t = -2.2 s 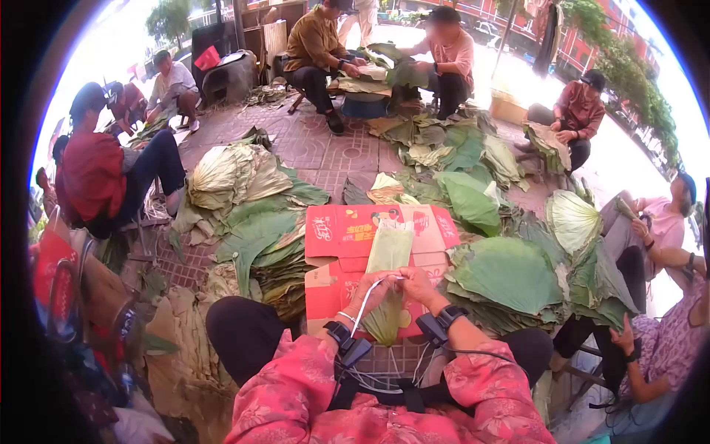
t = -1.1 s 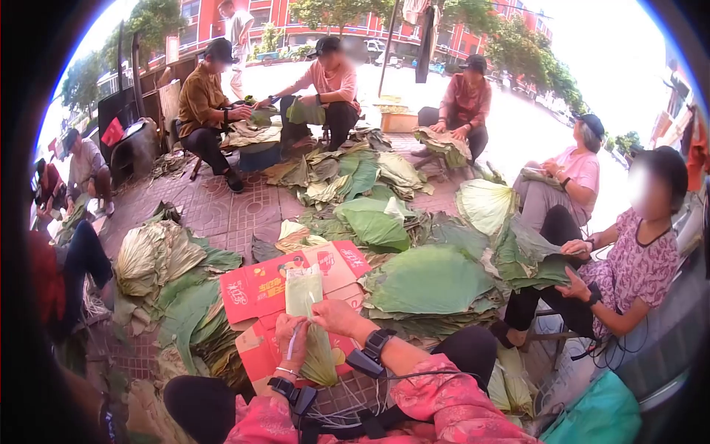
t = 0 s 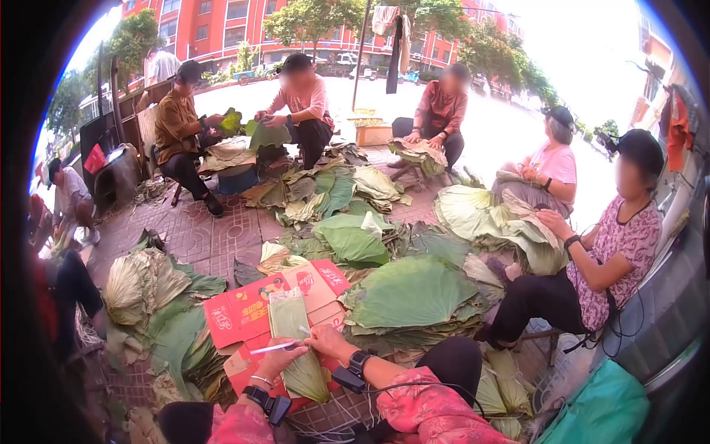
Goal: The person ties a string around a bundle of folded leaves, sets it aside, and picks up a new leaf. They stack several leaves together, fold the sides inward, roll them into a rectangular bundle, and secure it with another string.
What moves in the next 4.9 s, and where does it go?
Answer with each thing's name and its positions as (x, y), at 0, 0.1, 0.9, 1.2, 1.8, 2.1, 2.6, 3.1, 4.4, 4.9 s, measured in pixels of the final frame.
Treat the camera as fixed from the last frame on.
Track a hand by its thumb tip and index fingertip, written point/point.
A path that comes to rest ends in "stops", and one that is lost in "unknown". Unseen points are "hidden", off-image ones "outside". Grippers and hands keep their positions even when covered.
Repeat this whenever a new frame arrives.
folded green leaf bundle: (296, 344) (296, 344) (292, 344) (289, 344) (290, 343) (290, 343) (293, 346) (295, 347) (402, 298) (499, 373)
white string: (286, 345) (297, 342) (297, 337) (292, 344) (297, 347) (291, 340) (293, 345) (293, 346) (393, 296) (501, 381)
left hand: (305, 351)/(303, 346) (305, 351)/(304, 344) (297, 346)/(297, 342) (297, 347)/(296, 345) (290, 343)/(288, 338) (291, 341)/(287, 339) (279, 347)/(276, 344) (283, 355)/(279, 356) (296, 350)/(295, 342) (307, 361)/(306, 355)
right hand: (306, 342)/(316, 340) (308, 342)/(317, 341) (304, 342)/(304, 336) (302, 355)/(302, 352) (298, 345)/(299, 344) (296, 342)/(293, 341) (305, 335)/(307, 333) (307, 338)/(309, 336) (413, 280)/(412, 272) (508, 386)/(518, 374)

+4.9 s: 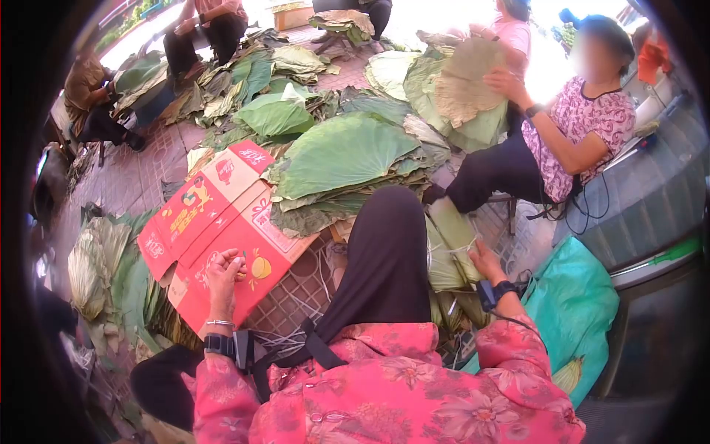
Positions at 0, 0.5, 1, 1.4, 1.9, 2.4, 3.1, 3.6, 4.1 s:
folded green leaf bundle: (457, 239) (441, 258) hidden hidden hidden hidden hidden hidden hidden
green lotus leaf: (342, 153) (342, 153) (337, 106) (199, 168) (218, 225) (215, 225) (216, 224) (212, 226) (171, 210)
grey-brown lotus leaf: hidden hidden (320, 157) (320, 157) (320, 157) (320, 157) (335, 151) (292, 91) (189, 230)
left hand: (237, 258)/(237, 251) (241, 264)/(240, 258) (236, 241)/(234, 233) (168, 254)/(182, 245) (171, 286)/(165, 287) (241, 268)/(232, 251) (249, 269)/(244, 257) (239, 259)/(233, 250) (193, 261)/(199, 255)
right hand: (470, 253)/(479, 240) (413, 195)/(412, 171) (346, 81)/(345, 82) (203, 227)/(199, 218) (241, 283)/(226, 273) (324, 196)/(305, 173) (373, 171)/(371, 167) (300, 86)/(301, 88) (229, 261)/(215, 253)

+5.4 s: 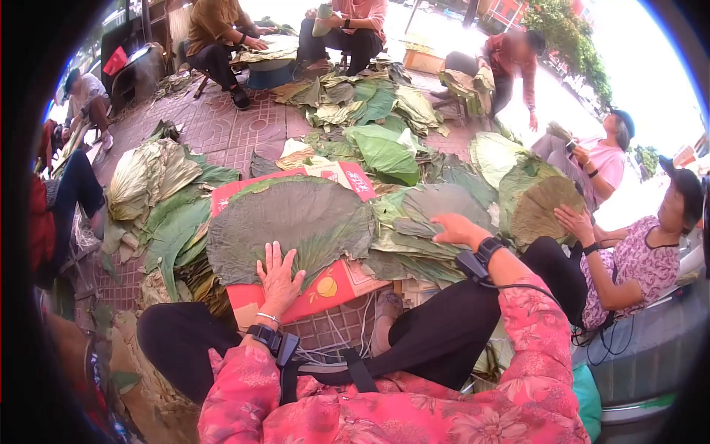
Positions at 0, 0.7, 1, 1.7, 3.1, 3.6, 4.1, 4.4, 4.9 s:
grey-brown lotus leaf: (446, 209) (458, 148) (316, 162) (279, 229) (289, 230) stops
green lotus leaf with pale edge: hidden (436, 217) (436, 217) (436, 217) (436, 217) (436, 217) (437, 205) (456, 166) (289, 172)
left hand: (301, 276)/(293, 252) (302, 275)/(293, 251) (284, 258)/(273, 243) (250, 256)/(246, 257) (285, 292)/(286, 267) (301, 302)/(288, 273) (308, 296)/(299, 271) (312, 285)/(306, 263) (235, 244)/(261, 239)
right hand: (435, 241)/(431, 221) (471, 159)/(471, 167) (312, 213)/(318, 208) (296, 288)/(289, 263) (308, 291)/(303, 280) (410, 237)/(403, 226) (479, 226)/(482, 227) (482, 147)/(483, 150) (301, 252)/(303, 244)

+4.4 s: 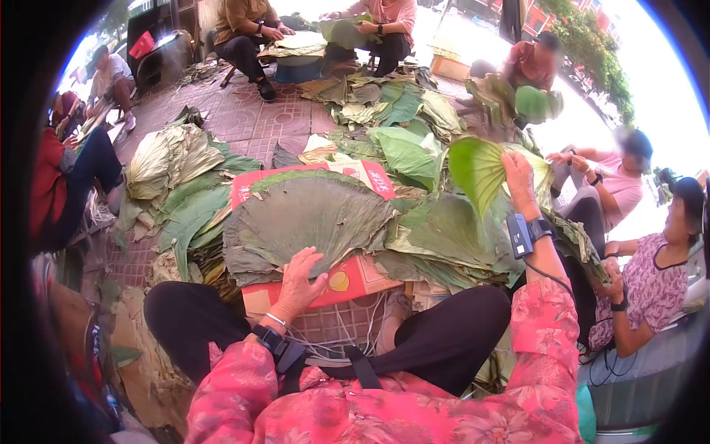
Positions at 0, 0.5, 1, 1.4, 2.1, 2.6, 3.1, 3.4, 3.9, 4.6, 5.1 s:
green lotus leaf with pale edge: (477, 172) (312, 164) (311, 199) (322, 197) (304, 212) (292, 217) (298, 216) stops
olive dried lotus leaf: (449, 231) (449, 231) (449, 231) (449, 231) (449, 231) (449, 231) (449, 231) (449, 231) (449, 231) (457, 231) (468, 178)
left hand: (324, 278)/(321, 255) (253, 230)/(279, 228) (276, 221)/(284, 219) (287, 197)/(292, 201) (239, 225)/(245, 234) (226, 234)/(207, 236) (310, 253)/(293, 226) (321, 259)/(310, 235) (329, 289)/(328, 258) (326, 286)/(325, 260) (330, 273)/(322, 251)
right hand: (503, 155)/(504, 159) (318, 244)/(320, 236) (333, 244)/(336, 241) (340, 245)/(342, 243) (322, 275)/(323, 269) (313, 273)/(313, 254) (337, 247)/(341, 225) (358, 235)/(361, 221) (361, 245)/(360, 235) (490, 266)/(483, 258) (484, 161)/(482, 161)

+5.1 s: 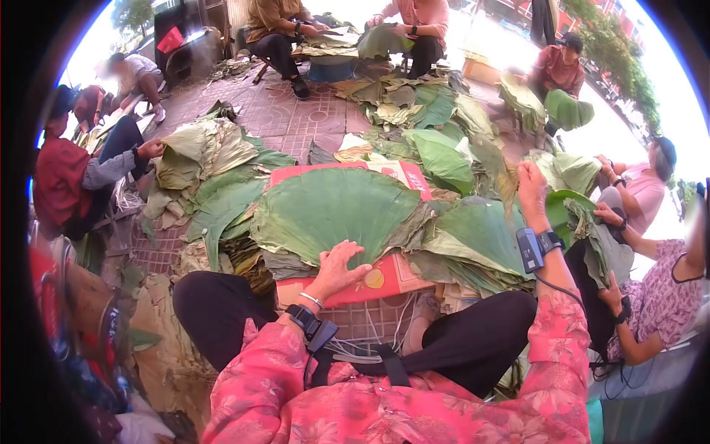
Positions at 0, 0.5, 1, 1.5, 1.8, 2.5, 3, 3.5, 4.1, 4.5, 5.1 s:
olive dried lotus leaf: (505, 183) (362, 206) (354, 208) (342, 221) (344, 220) (335, 215) (344, 214) (321, 211) (301, 216) (299, 227) hidden
left hand: (368, 270)/(360, 248) (312, 224)/(339, 231) (315, 218)/(329, 219) (293, 237)/(279, 233) (353, 267)/(349, 232) (341, 256)/(343, 238) (365, 258)/(355, 234) (345, 212)/(349, 216) (338, 225)/(337, 210) (268, 246)/(247, 236) (295, 224)/(286, 213)
right hand: (521, 167)/(519, 167) (352, 253)/(349, 250) (367, 256)/(360, 251) (355, 272)/(352, 260) (369, 255)/(369, 243) (408, 228)/(392, 234) (427, 210)/(413, 205) (379, 235)/(375, 211) (363, 195)/(362, 184) (324, 237)/(332, 212) (325, 238)/(331, 212)

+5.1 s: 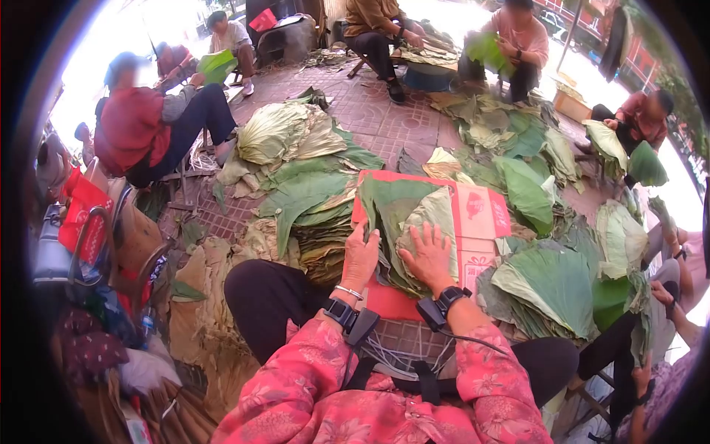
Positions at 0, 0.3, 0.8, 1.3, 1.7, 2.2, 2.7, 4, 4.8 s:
pale rolled leaf bundle: (408, 230) (419, 229) (419, 232) (403, 227) (402, 222) (397, 235) (395, 241) (444, 257) (429, 248)
left hand: (379, 232)/(371, 219) (436, 267)/(419, 236) (416, 261)/(418, 243) (414, 262)/(414, 241) (387, 240)/(381, 238) (390, 244)/(383, 245) (385, 238)/(383, 245) (425, 257)/(438, 254) (419, 249)/(419, 246)
right hand: (403, 252)/(414, 227) (409, 257)/(414, 232) (442, 244)/(455, 231) (398, 265)/(416, 235) (382, 281)/(399, 245) (406, 291)/(407, 273) (410, 366)/(410, 364) (444, 271)/(442, 264) (465, 253)/(466, 258)

